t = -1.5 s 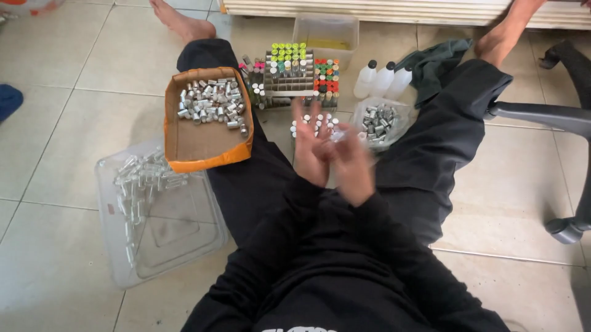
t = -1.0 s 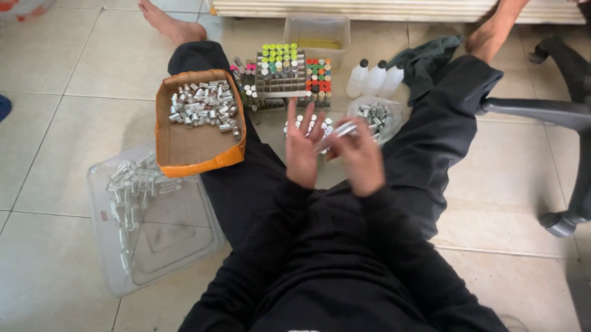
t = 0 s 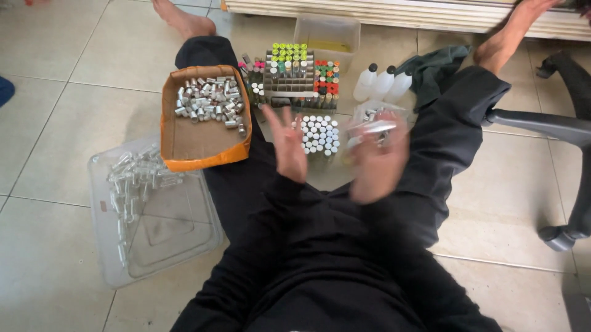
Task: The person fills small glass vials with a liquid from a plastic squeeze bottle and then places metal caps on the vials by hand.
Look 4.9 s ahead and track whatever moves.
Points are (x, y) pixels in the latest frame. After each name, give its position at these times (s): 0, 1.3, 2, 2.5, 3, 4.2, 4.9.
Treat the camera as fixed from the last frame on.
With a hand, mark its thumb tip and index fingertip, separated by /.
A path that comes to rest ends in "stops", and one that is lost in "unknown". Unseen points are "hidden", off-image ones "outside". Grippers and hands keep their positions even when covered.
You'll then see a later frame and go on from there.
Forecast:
glass vial with silver cap: (373, 128) (354, 123) (336, 133) (380, 119) (325, 142) (345, 126) (353, 118)
left hand: (287, 134)/(262, 106) (295, 132)/(267, 102) (296, 136)/(266, 108) (286, 132)/(254, 112) (311, 133)/(274, 106) (278, 128)/(274, 117) (260, 128)/(276, 119)
right hand: (363, 128)/(384, 111) (341, 132)/(352, 104) (324, 140)/(338, 115) (376, 116)/(392, 107) (308, 151)/(323, 133) (335, 134)/(344, 107) (340, 133)/(351, 98)

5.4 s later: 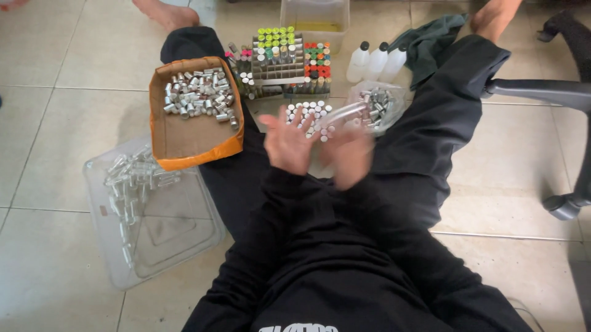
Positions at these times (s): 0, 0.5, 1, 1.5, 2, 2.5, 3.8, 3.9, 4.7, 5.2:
glass vial with silver cap: (340, 116) (323, 126) (374, 96) (311, 135) (362, 106) (365, 118) (351, 117) (376, 108) (314, 144) (332, 129)
left hand: (256, 120)/(280, 107) (254, 122)/(293, 108) (244, 122)/(284, 108) (250, 127)/(291, 101) (241, 134)/(274, 108) (269, 114)/(297, 102) (269, 120)/(274, 101) (263, 119)/(266, 100) (270, 117)/(269, 98) (272, 119)/(271, 99)
right hand: (331, 121)/(355, 89) (318, 143)/(326, 99) (350, 106)/(371, 75) (299, 152)/(320, 106) (343, 121)/(371, 84) (342, 122)/(366, 98) (350, 118)/(350, 114) (367, 106)/(368, 108) (330, 124)/(332, 125) (331, 127)/(336, 120)

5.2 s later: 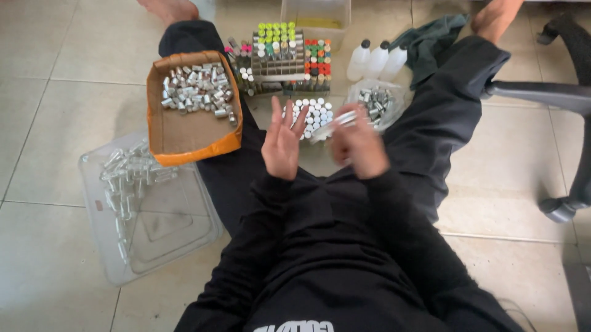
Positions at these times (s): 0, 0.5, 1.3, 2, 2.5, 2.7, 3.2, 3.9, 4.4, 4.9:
glass vial with silver cap: (334, 124) (382, 102) (331, 134) (398, 108) (314, 134) (366, 101) (371, 118) (387, 110) (312, 137) (361, 107)
left hand: (273, 112)/(273, 92) (263, 116)/(263, 96) (274, 108)/(291, 94) (279, 109)/(288, 97) (292, 113)/(300, 98) (270, 110)/(286, 96) (279, 109)/(292, 97) (269, 109)/(292, 96) (293, 114)/(303, 97) (259, 116)/(278, 98)
right hand: (334, 123)/(339, 116) (382, 105)/(380, 106) (332, 124)/(332, 123) (394, 90)/(392, 92) (328, 123)/(329, 123) (373, 96)/(368, 105) (367, 112)/(357, 115) (371, 103)/(368, 103) (313, 129)/(317, 126) (356, 105)/(355, 103)

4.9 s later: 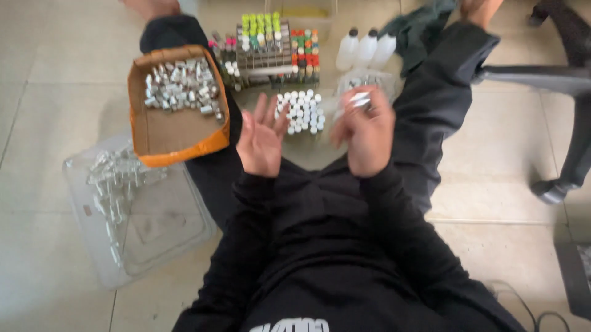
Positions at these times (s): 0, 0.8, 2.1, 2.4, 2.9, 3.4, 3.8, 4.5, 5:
glass vial with silver cap: (349, 103) (352, 117) (339, 110) (313, 129) (352, 105) (300, 139) (301, 139) (310, 137) (327, 123)
left hand: (245, 117)/(265, 97) (247, 117)/(284, 106) (241, 118)/(264, 103) (247, 116)/(269, 101) (242, 115)/(262, 99) (258, 112)/(273, 93) (263, 114)/(279, 94) (284, 116)/(290, 101) (312, 127)/(308, 120)
right hand: (344, 101)/(343, 99) (340, 113)/(341, 111) (339, 108)/(336, 104) (314, 121)/(313, 118) (344, 108)/(342, 104) (303, 131)/(307, 126) (301, 128)/(307, 129) (309, 127)/(314, 132) (329, 112)/(333, 111)

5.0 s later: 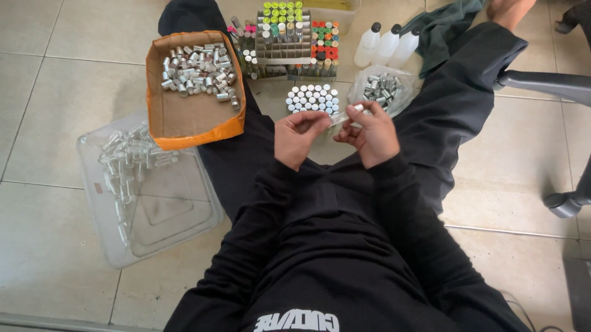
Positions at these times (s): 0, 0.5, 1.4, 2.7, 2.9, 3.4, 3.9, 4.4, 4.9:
glass vial with silver cap: (344, 115) (317, 107) (380, 99) (330, 109) (350, 107) (337, 107) (367, 89) (318, 126) (340, 110)
left hand: (329, 118)/(326, 110) (255, 92)/(277, 83) (266, 99)/(271, 83) (271, 95)/(270, 77) (268, 95)/(270, 77) (276, 95)/(272, 82) (271, 98)/(271, 80) (287, 76)/(290, 95) (275, 100)/(267, 83)
right hand: (348, 104)/(351, 103) (320, 106)/(321, 90) (353, 98)/(358, 89) (327, 103)/(331, 101) (356, 103)/(361, 100) (335, 103)/(338, 100) (362, 87)/(367, 98) (311, 117)/(321, 116) (337, 106)/(343, 108)

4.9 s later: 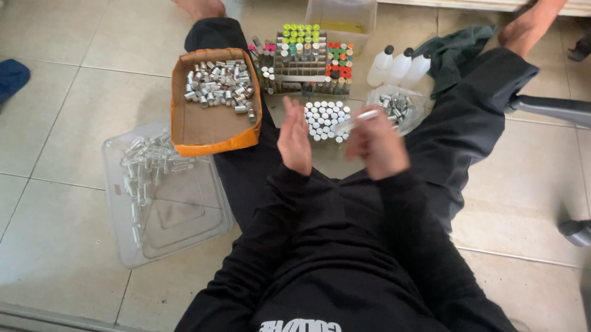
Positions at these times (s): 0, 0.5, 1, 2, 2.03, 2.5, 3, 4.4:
glass vial with silver cap: (355, 122) (383, 117) (335, 131) (390, 110) (375, 118) (331, 136) (334, 129) hidden
left hand: (292, 110)/(286, 95) (287, 110)/(281, 96) (295, 110)/(291, 94) (294, 109)/(292, 94) (296, 109)/(294, 94) (297, 107)/(293, 92) (302, 107)/(293, 91) (295, 93)/(290, 93)
right hand: (352, 118)/(358, 120) (367, 110)/(371, 114) (338, 130)/(343, 125) (367, 117)/(375, 127) (348, 133)/(360, 133) (338, 128)/(334, 126) (337, 122)/(340, 126) (348, 90)/(352, 98)

